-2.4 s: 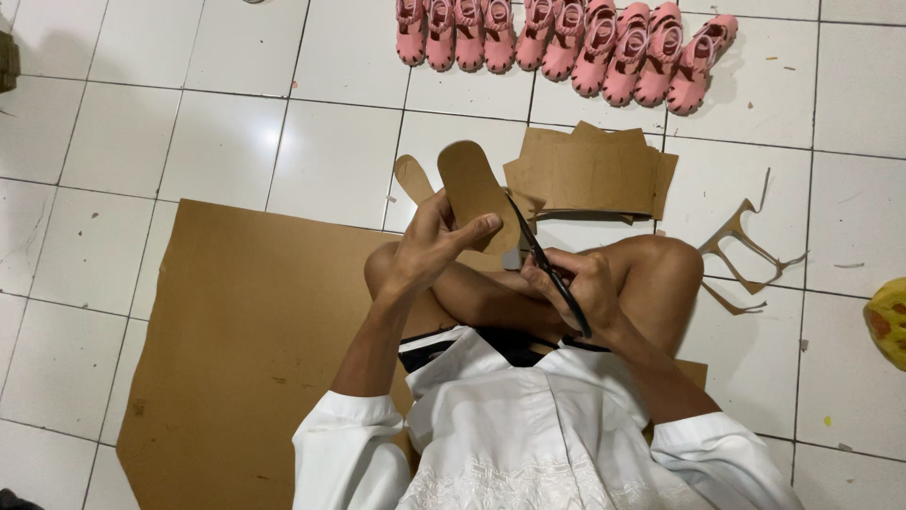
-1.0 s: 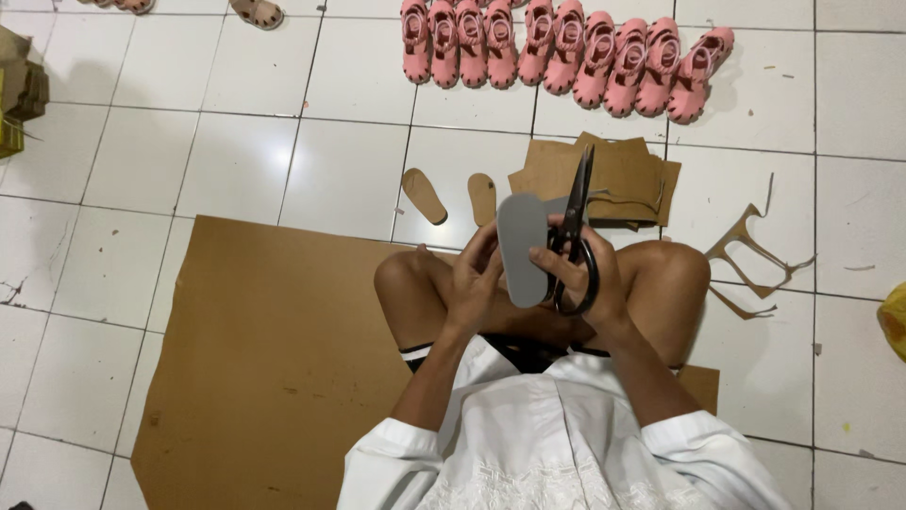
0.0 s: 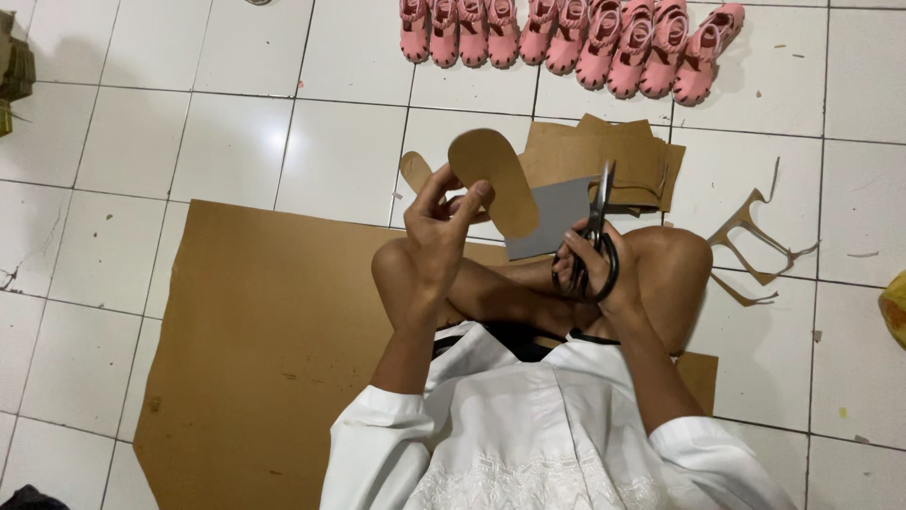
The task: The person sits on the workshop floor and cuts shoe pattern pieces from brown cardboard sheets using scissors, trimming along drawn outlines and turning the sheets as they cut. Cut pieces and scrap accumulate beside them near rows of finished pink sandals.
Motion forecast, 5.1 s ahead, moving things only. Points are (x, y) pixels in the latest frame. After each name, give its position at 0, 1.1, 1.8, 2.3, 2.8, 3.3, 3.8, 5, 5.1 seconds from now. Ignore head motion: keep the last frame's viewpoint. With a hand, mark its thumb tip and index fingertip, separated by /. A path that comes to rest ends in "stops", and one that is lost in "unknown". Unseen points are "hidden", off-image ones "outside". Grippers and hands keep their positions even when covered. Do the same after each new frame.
black scissors: (593, 237) (633, 283) (597, 267) (608, 217) (635, 204) (541, 270) (541, 263) (553, 274) (553, 274)
brown insole cutout with gray back: (494, 181) (491, 144) (471, 135) stops
brown cardboard sheet with drawn outlines: (549, 220) (549, 220) (581, 206) (524, 232) (489, 174) (500, 140) (514, 148) (535, 172) (535, 172)
left hand: (483, 183)/(470, 153) (501, 140)/(478, 129) (555, 246)/(548, 221) (488, 243)/(484, 226) (470, 209)/(459, 189) (473, 185)/(457, 158) (484, 197)/(471, 169) (501, 212)/(492, 196) (502, 212)/(492, 193)
right hand: (570, 237)/(574, 231) (610, 275)/(613, 271) (563, 278)/(583, 250) (574, 232)/(586, 206) (599, 203)/(621, 192) (522, 270)/(525, 243) (520, 262)/(521, 238) (529, 262)/(528, 261) (529, 264)/(530, 263)

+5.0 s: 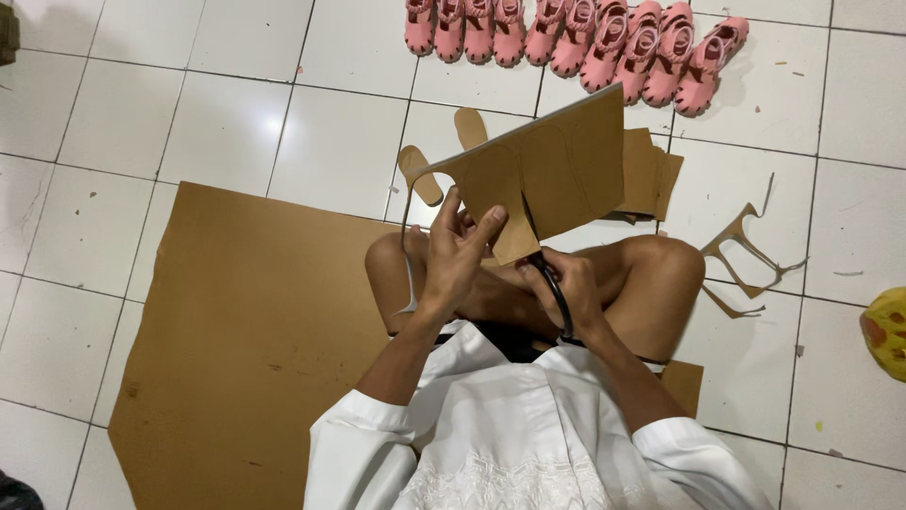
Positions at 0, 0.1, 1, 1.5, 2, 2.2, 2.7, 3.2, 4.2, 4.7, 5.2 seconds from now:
brown cardboard sheet with drawn outlines: (535, 173) (535, 173) (533, 178) (542, 184) (543, 188) (552, 193) (561, 201) (566, 211) (567, 224) (569, 234) (564, 237)
left hand: (499, 211)/(491, 195) (500, 211)/(491, 192) (488, 204)/(484, 197) (501, 211)/(496, 204) (496, 192)/(489, 207) (502, 207)/(495, 221) (509, 214)/(501, 224) (512, 221)/(501, 231) (516, 238)/(500, 244) (515, 236)/(507, 240) (509, 237)/(496, 228)
right hand: (524, 264)/(522, 262) (524, 265)/(524, 264) (523, 266)/(520, 259) (529, 265)/(527, 264) (527, 269)/(527, 260) (532, 265)/(526, 254) (525, 263)/(525, 253) (533, 258)/(532, 255) (533, 266)/(542, 267) stops

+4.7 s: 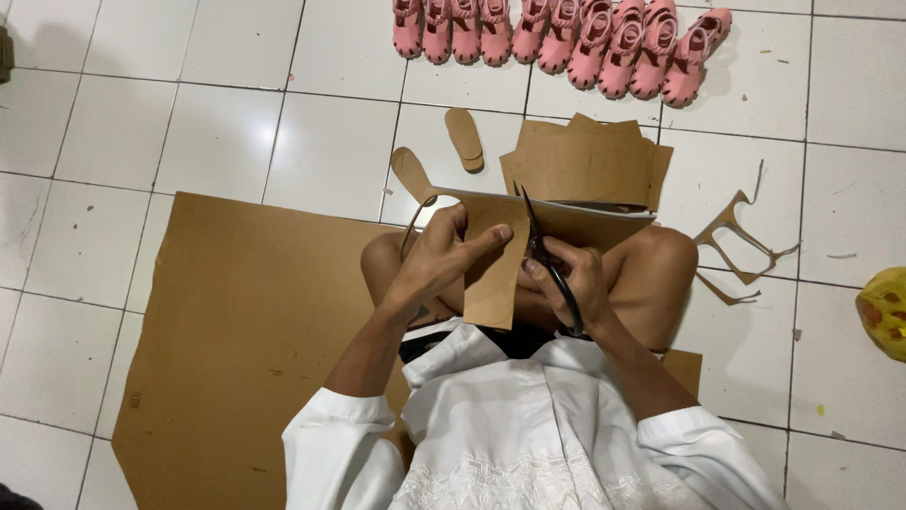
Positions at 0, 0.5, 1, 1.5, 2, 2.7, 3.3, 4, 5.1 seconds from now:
black scissors: (541, 255) (542, 257) (538, 230) (519, 228) (517, 220) (528, 222) (532, 230) (536, 238) (530, 232)
brown cardboard sheet with drawn outlines: (561, 227) (557, 230) (558, 202) (537, 204) (538, 198) (543, 207) (587, 169) stops
left hand: (507, 231)/(500, 235) (501, 232)/(489, 225) (490, 246)/(484, 188) (480, 182)/(449, 147) (486, 196)/(448, 161) (486, 200)/(457, 161) (486, 198)/(462, 155) (485, 198)/(473, 154) (480, 200)/(487, 201)
right hand: (528, 261)/(536, 265) (533, 267)/(536, 260) (523, 228)/(532, 244) (503, 233)/(505, 234) (503, 225)/(510, 227) (508, 230)/(518, 240) (512, 237)/(511, 224) (512, 244)/(521, 236) (512, 240)/(516, 241)

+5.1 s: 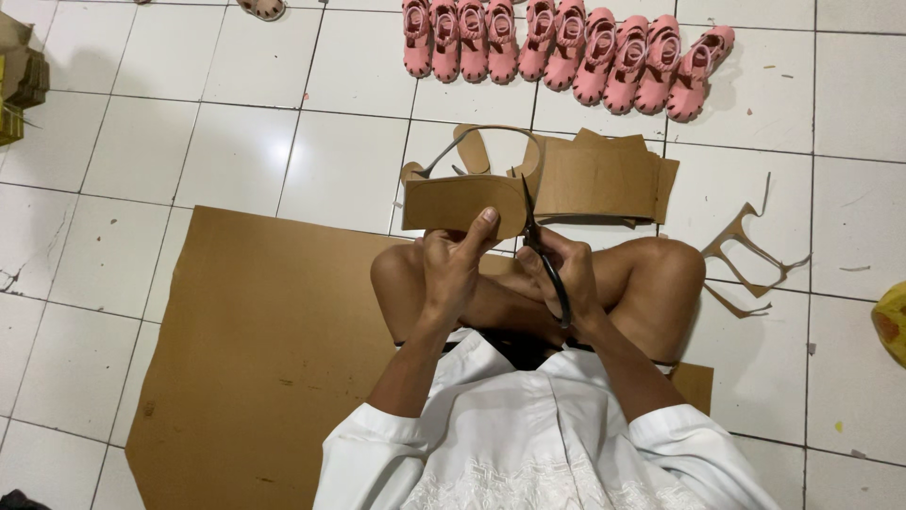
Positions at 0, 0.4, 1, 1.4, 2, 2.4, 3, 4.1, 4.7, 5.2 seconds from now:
black scissors: (537, 244) (538, 249) (537, 252) (531, 250) (536, 254) (538, 256) (539, 267) (529, 272) (540, 279) (541, 280)
brown cardboard insole piece: (464, 204) (463, 204) (460, 200) (463, 194) (470, 196) (472, 196) (471, 197) (480, 213) (492, 232) (495, 234)
left hand: (488, 213)/(494, 213) (487, 214)/(493, 218) (483, 219)/(485, 224) (485, 207)/(477, 199) (494, 214)/(484, 207) (493, 217)/(484, 203) (487, 205)/(481, 192) (487, 207)/(484, 188) (499, 226)/(498, 207) (502, 229)/(500, 209)
right hand: (519, 251)/(523, 252) (519, 255)/(519, 248) (520, 262)/(525, 254) (513, 253)/(516, 257) (518, 259)/(528, 271) (521, 264)/(522, 255) (518, 267)/(523, 260) (520, 281)/(511, 264) (518, 277)/(514, 258) (526, 281)/(532, 278)

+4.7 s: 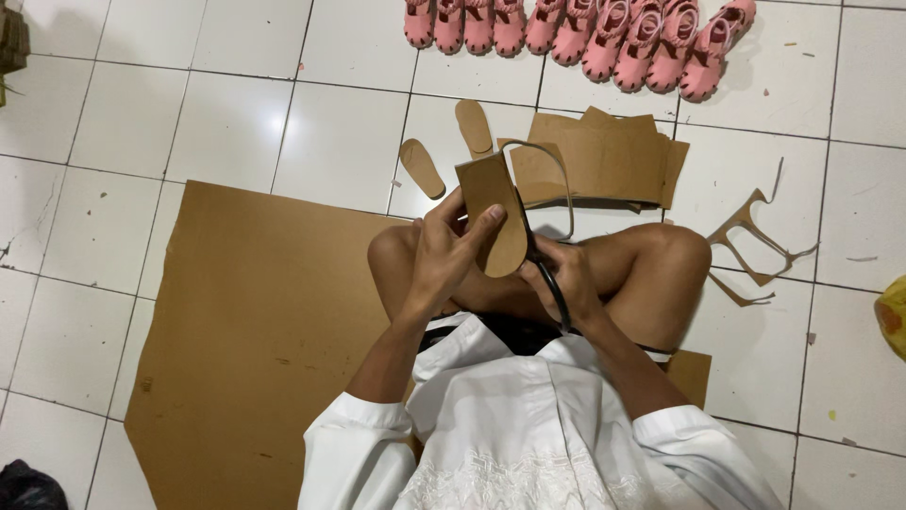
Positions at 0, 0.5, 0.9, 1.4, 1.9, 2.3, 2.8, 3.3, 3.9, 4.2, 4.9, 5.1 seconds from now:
black scissors: (541, 265) (542, 265) (549, 269) (551, 271) (554, 265) (550, 258) (552, 258) (553, 257) (547, 260) (544, 233) stops
brown cardboard insole piece: (493, 215) (497, 217) (508, 234) (511, 243) (520, 254) (517, 255) (517, 266) (506, 263) (487, 256) (488, 216) (473, 217) (474, 216)
left hand: (501, 210)/(500, 190) (503, 213)/(502, 192) (500, 203)/(498, 178) (504, 215)/(503, 188) (516, 224)/(519, 205) (513, 223)/(519, 207) (518, 235)/(524, 223) (518, 232)/(523, 220) (503, 233)/(510, 221) (515, 233)/(483, 171) (504, 207)/(489, 174) (505, 209)/(493, 173)
right hand: (519, 262)/(515, 242) (526, 266)/(532, 263) (532, 262)/(526, 245) (534, 264)/(525, 251) (537, 255)/(530, 248) (542, 257)/(535, 253) (539, 261)/(536, 248) (537, 265)/(538, 253) (536, 271)/(536, 254) (530, 237)/(528, 233) (519, 230)/(520, 234) (522, 234)/(519, 232)

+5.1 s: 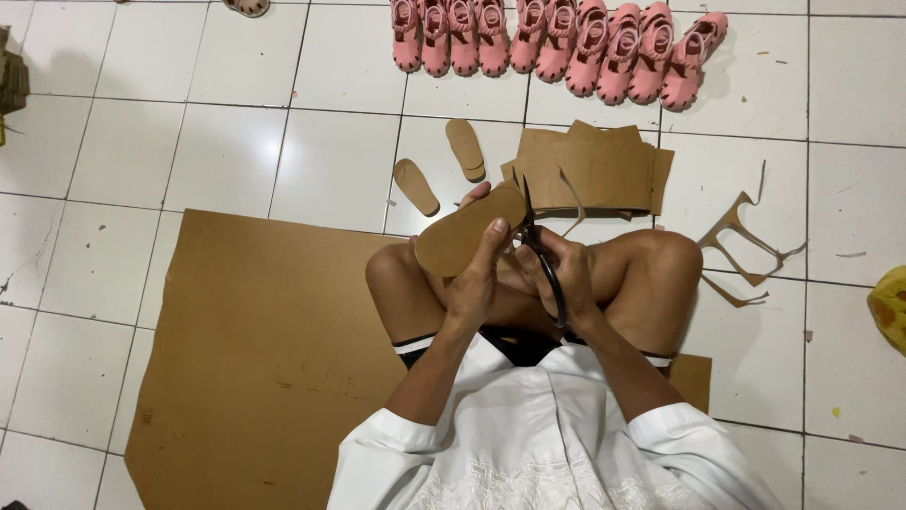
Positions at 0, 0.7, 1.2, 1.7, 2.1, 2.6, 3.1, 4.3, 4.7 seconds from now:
black scissors: (534, 242) (538, 250) (532, 245) (534, 247) (534, 251) (536, 252) (536, 253) stops
brown cardboard insole piece: (469, 231) (466, 222) (465, 225) (465, 222) (462, 218) (466, 221) (467, 219) (465, 202) (465, 193)
left hand: (499, 223)/(486, 189) (492, 217)/(486, 183) (492, 220)/(484, 196) (495, 219)/(490, 196) (494, 220)/(492, 198) (498, 226)/(495, 207) (500, 225)/(496, 206) (496, 224)/(490, 220) (493, 221)/(489, 213)
right hand: (517, 247)/(514, 244) (519, 252)/(518, 247) (512, 247)/(513, 243) (516, 252)/(514, 255) (516, 255)/(517, 255) (520, 257)/(522, 258) (519, 259)/(519, 248) (519, 268)/(525, 265) (522, 267)/(522, 263)

